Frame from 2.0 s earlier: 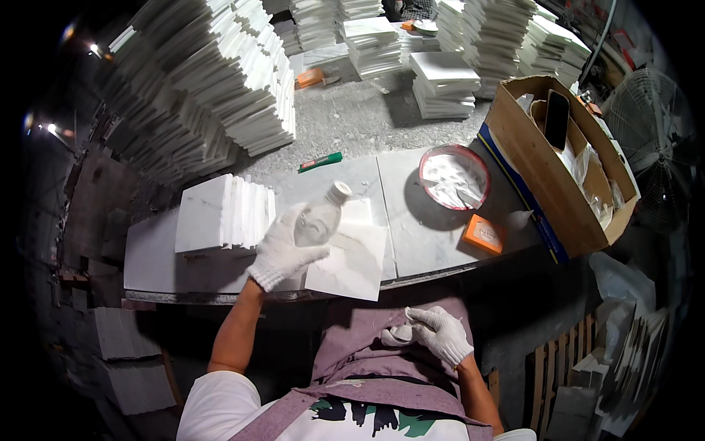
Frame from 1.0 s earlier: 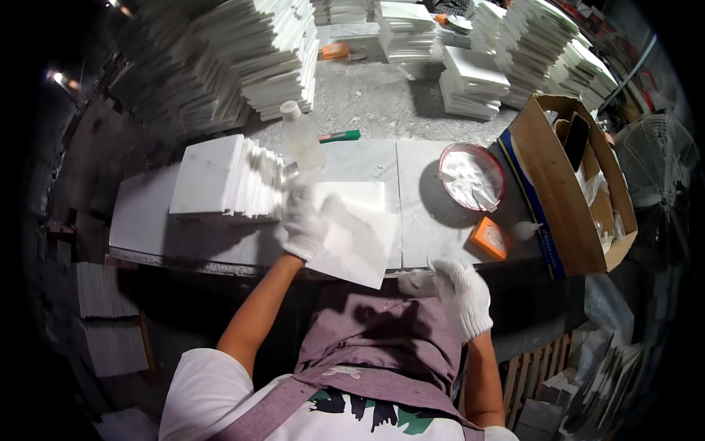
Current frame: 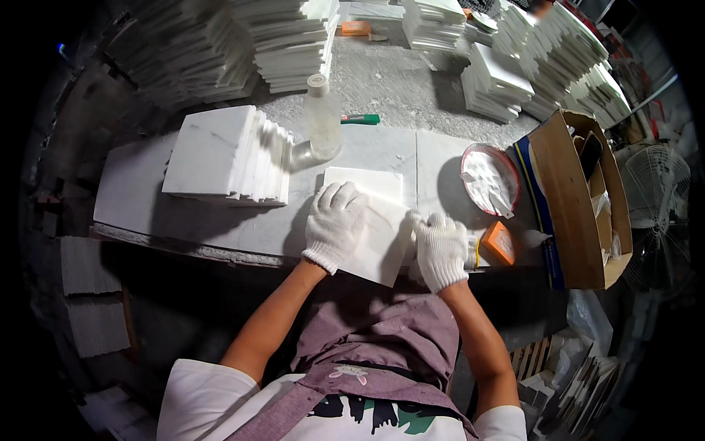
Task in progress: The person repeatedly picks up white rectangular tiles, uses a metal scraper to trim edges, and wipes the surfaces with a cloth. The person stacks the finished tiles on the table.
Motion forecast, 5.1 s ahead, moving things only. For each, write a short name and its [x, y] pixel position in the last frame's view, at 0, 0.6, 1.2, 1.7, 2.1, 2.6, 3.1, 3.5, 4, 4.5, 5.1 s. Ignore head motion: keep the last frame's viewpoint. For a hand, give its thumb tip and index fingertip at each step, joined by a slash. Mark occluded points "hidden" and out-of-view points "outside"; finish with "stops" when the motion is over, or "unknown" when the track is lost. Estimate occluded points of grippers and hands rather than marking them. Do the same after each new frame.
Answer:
spare white glove with yellow cuff: [438, 249] [436, 255] [436, 254] [435, 253] [435, 241] [427, 302] [422, 107] [403, 122] stops
left hand: [362, 214]/[365, 199] [364, 214]/[364, 200] [363, 213]/[364, 202] [362, 214]/[364, 200] [361, 213]/[363, 199] [372, 220]/[371, 206] [401, 332]/[401, 329] [384, 336]/[378, 329] [393, 326]/[397, 322] [403, 240]/[401, 210] [335, 253]/[334, 243]
right hand: [422, 228]/[418, 215] [421, 234]/[416, 224] [421, 233]/[418, 227] [403, 237]/[393, 224] [398, 235]/[391, 222] [434, 286]/[421, 269] [433, 158]/[439, 116] [392, 285]/[402, 221] [404, 272]/[431, 235] [406, 292]/[419, 270] [397, 289]/[390, 294]

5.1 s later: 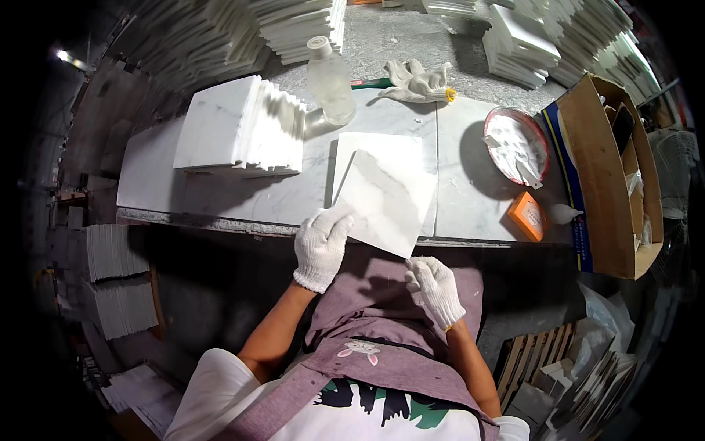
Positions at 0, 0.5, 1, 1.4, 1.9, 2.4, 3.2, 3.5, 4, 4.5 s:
left hand: [348, 221]/[347, 211] [329, 207]/[330, 193] [322, 240]/[327, 223] [471, 353]/[499, 328] [451, 317]/[469, 286] [449, 273]/[457, 229] [405, 299]/[409, 283] [416, 306]/[418, 298] [374, 231]/[381, 240] [379, 224]/[384, 229]
right hand: [415, 261]/[408, 267] [395, 253]/[386, 254] [435, 276]/[419, 269] [458, 277]/[429, 260] [534, 290]/[517, 266] [441, 298]/[449, 283] [448, 299]/[450, 289] [445, 298]/[447, 288] [446, 293]/[447, 283] [448, 292]/[448, 283]

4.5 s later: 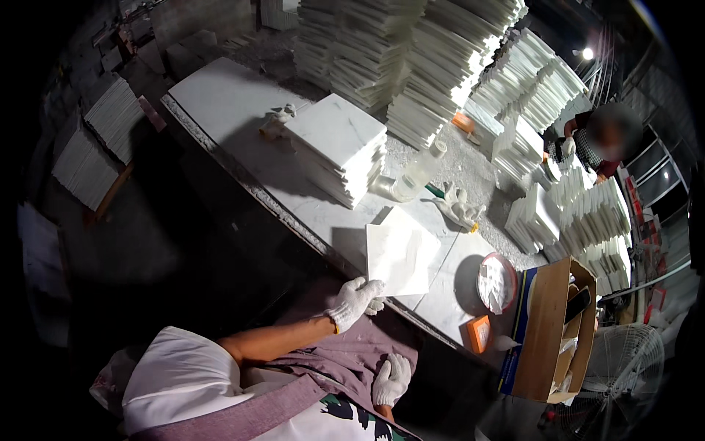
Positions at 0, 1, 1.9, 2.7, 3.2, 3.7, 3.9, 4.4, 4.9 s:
white marble tile with grey vein: [398, 258] [346, 178] [368, 264] [419, 336] [459, 357] [470, 367] [465, 357] [452, 339] [447, 322]
left hand: [382, 280]/[379, 287] [288, 194]/[292, 204] [297, 271]/[314, 265] [360, 324]/[363, 322] [432, 337]/[433, 324] [450, 346]/[445, 337] [453, 330]/[445, 329] [443, 302]/[436, 307] [444, 283]/[444, 290]
right hand: [387, 363]/[391, 357] [386, 362]/[390, 356] [386, 362]/[389, 357] [428, 358]/[420, 348] [442, 378]/[436, 368] [446, 388]/[441, 380] [438, 379]/[437, 374] [444, 363]/[440, 353] [429, 366]/[420, 367]

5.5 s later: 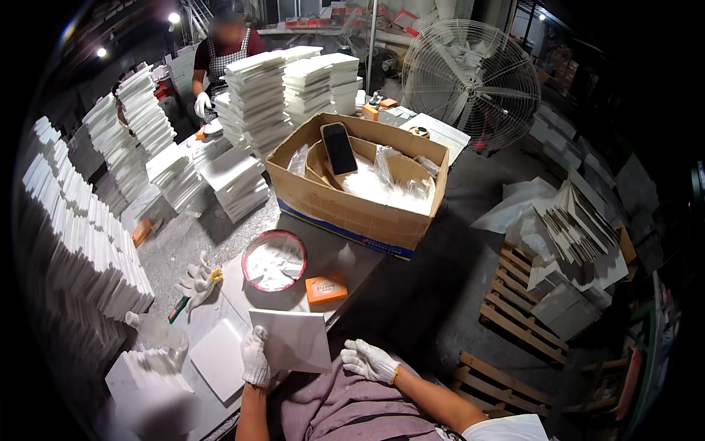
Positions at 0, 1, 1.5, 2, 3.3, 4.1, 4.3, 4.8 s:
white marble tile with grey vein: [292, 340] [304, 338] [305, 338] [296, 324] [299, 318] stops
metal scraper blade: [289, 272] [289, 272] [289, 270] [290, 273] [281, 283] stops
left hand: [258, 327]/[264, 333] [272, 331]/[277, 337] [275, 331]/[281, 335] [268, 314]/[272, 313] [270, 308]/[277, 315] stops
right hand: [359, 340]/[348, 345] [346, 296]/[345, 283] [296, 274]/[295, 263] [305, 271]/[303, 263] [302, 282]/[298, 275] [297, 284]/[295, 276] stops

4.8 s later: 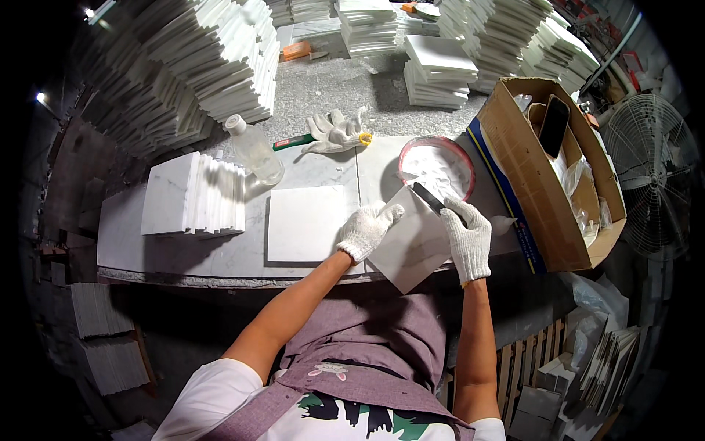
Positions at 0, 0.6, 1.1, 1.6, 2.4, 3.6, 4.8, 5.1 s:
white marble tile with grey vein: [412, 239] [411, 239] [414, 240] [413, 239] [410, 239] [377, 264] stops
metal scraper blade: [428, 197] [432, 194] [427, 199] [424, 194] [440, 191] [447, 199] stops
small squeeze bottle with nozzle: [501, 225] [501, 225] [501, 225] [501, 225] [501, 225] [488, 241] [410, 231] [411, 231]
left hand: [400, 209]/[386, 221] [399, 209]/[386, 221] [401, 209]/[388, 220] [401, 209]/[389, 222] [401, 209]/[388, 220] [371, 230]/[362, 245] [379, 232]/[363, 245] [378, 232]/[363, 246]
right hand: [445, 213]/[447, 203] [450, 211]/[451, 199] [446, 208]/[445, 198] [444, 205]/[441, 196] [452, 207]/[455, 194] [480, 256]/[489, 237] [417, 230]/[418, 217] [417, 229]/[417, 216]

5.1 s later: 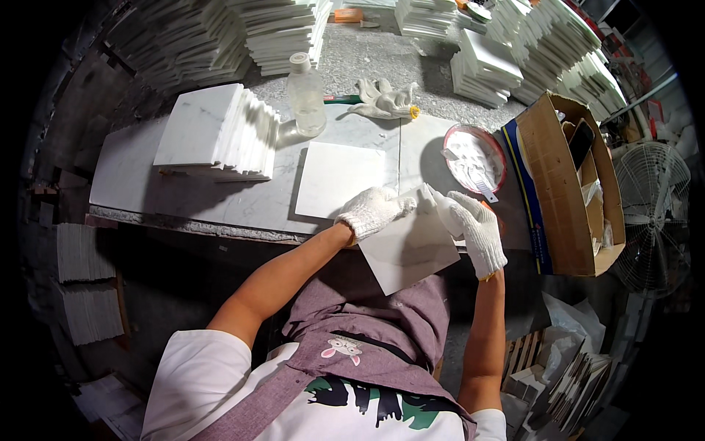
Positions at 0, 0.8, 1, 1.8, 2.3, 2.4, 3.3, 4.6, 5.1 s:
white marble tile with grey vein: [408, 240] [407, 241] [407, 241] [401, 241] [394, 239] [394, 239] [390, 244] [393, 197] [383, 198]
small squeeze bottle with nozzle: [446, 208] [445, 208] [445, 209] [535, 225] [523, 226] stops
left hand: [413, 204]/[392, 216] [414, 204]/[393, 215] [415, 204]/[393, 214] [409, 208]/[388, 220] [408, 210]/[390, 218] [409, 209]/[391, 217] [409, 217]/[388, 217] [358, 220]/[366, 204] [355, 217]/[370, 216]
right hand: [453, 208]/[451, 197] [452, 207]/[451, 197] [453, 206]/[450, 197] [535, 234]/[531, 219] [515, 223]/[526, 217] [512, 231]/[526, 224] [440, 250]/[421, 249] [438, 226]/[420, 214] [391, 256]/[409, 215]

